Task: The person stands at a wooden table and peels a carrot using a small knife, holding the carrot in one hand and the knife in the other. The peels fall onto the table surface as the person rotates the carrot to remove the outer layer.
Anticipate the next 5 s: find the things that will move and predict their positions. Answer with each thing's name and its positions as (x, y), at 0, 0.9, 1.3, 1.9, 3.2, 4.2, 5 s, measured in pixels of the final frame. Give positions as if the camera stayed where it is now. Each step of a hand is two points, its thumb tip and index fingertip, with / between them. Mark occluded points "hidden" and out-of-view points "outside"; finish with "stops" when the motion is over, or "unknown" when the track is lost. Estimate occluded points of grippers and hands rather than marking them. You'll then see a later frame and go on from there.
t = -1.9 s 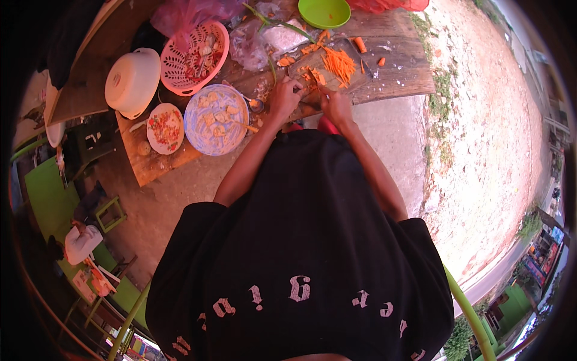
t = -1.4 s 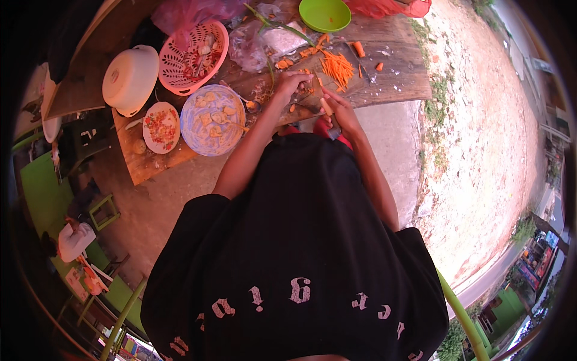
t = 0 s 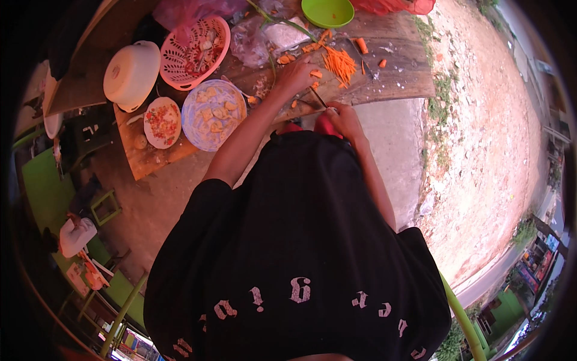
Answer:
small kitchen knife: (320, 98) (310, 93) (309, 95) (309, 96) (305, 89) stops
small carrot piece: (315, 73) (298, 81) (299, 82) (298, 83) hidden hidden hidden
left hand: (315, 76)/(317, 70) (298, 83)/(296, 77) (300, 87)/(298, 75) (299, 91)/(299, 79) (300, 92)/(299, 85) stops
right hand: (327, 110)/(327, 102) (317, 101)/(316, 95) (312, 106)/(313, 98) (314, 106)/(313, 98) (311, 96)/(309, 90) stops

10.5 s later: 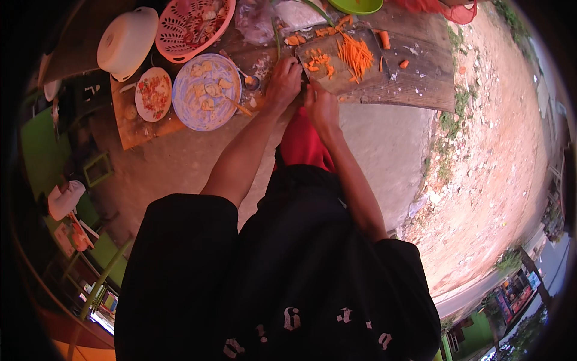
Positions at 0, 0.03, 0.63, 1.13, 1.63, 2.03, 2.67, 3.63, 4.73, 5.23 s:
small kitchen knife: (306, 75) (306, 75) (306, 75) (305, 75) (306, 76) (307, 75) (307, 73) (317, 76) (319, 77) (313, 75)
right hand: (310, 86)/(311, 79) (310, 86)/(311, 79) (310, 86)/(311, 79) (308, 85)/(310, 78) (309, 85)/(310, 78) (311, 84)/(312, 77) (311, 84)/(312, 76) (320, 85)/(318, 79) (326, 87)/(324, 83) (321, 85)/(322, 83)

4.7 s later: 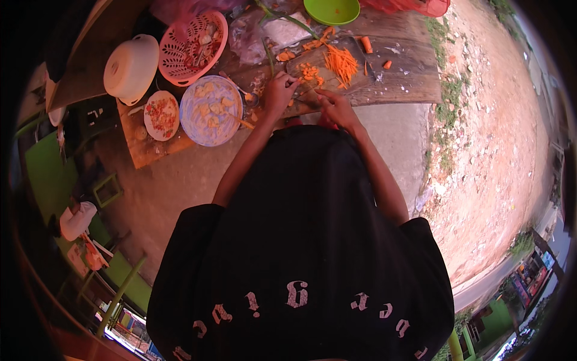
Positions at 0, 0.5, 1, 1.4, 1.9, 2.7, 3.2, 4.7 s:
small kitchen knife: (311, 88) (305, 87) (306, 86) (306, 85) (304, 84) (305, 79) (302, 78) (306, 86)
right hand: (318, 98)/(316, 93) (314, 97)/(314, 94) (310, 96)/(312, 93) (309, 95)/(311, 92) (308, 93)/(310, 91) (307, 90)/(309, 89) (306, 88)/(308, 86) (307, 94)/(308, 84)

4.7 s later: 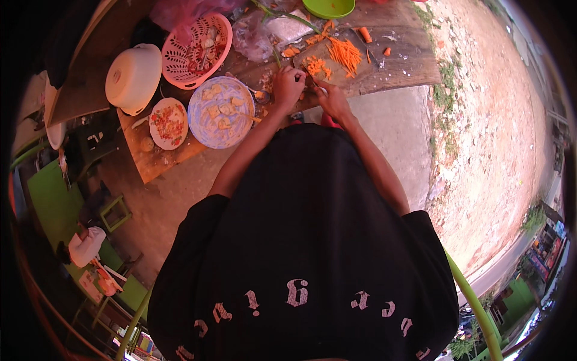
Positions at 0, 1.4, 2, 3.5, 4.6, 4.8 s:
small kitchen knife: (313, 79) (320, 76) (321, 73) (319, 73) (318, 78) (327, 71)
small carrot piece: (299, 77) (306, 69) (309, 70) (308, 71) hidden hidden
left hand: (305, 76)/(303, 76) (309, 69)/(305, 66) (311, 71)/(309, 67) (310, 71)/(309, 72) (310, 70)/(308, 69) (313, 70)/(310, 67)
right hand: (315, 87)/(314, 78) (323, 84)/(323, 75) (325, 85)/(324, 77) (322, 81)/(322, 71) (318, 83)/(318, 73) (327, 80)/(328, 70)

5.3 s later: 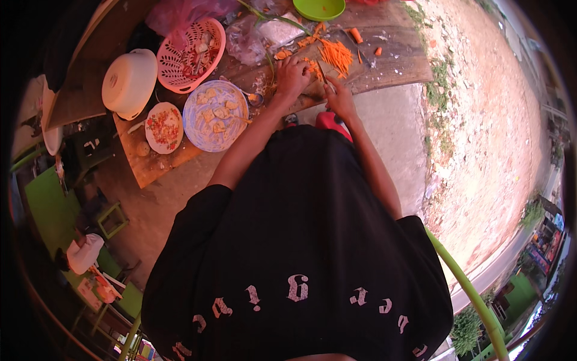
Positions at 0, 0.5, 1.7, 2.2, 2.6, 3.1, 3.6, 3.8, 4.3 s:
small kitchen knife: (322, 74) (314, 80) (314, 74) (307, 76) (308, 76) (304, 77) (314, 75) stops
left hand: (308, 71)/(307, 67) (304, 77)/(305, 75) (300, 74)/(297, 73) (300, 74)/(298, 74) (301, 74)/(299, 74) (300, 75)/(299, 75) (297, 71)/(295, 66) (293, 67)/(291, 62) (303, 68)/(302, 65)
right hand: (323, 85)/(324, 76) (316, 88)/(316, 79) (316, 83)/(315, 74) (310, 86)/(310, 76) (310, 84)/(309, 75) (308, 86)/(308, 78) (316, 82)/(314, 74) stops

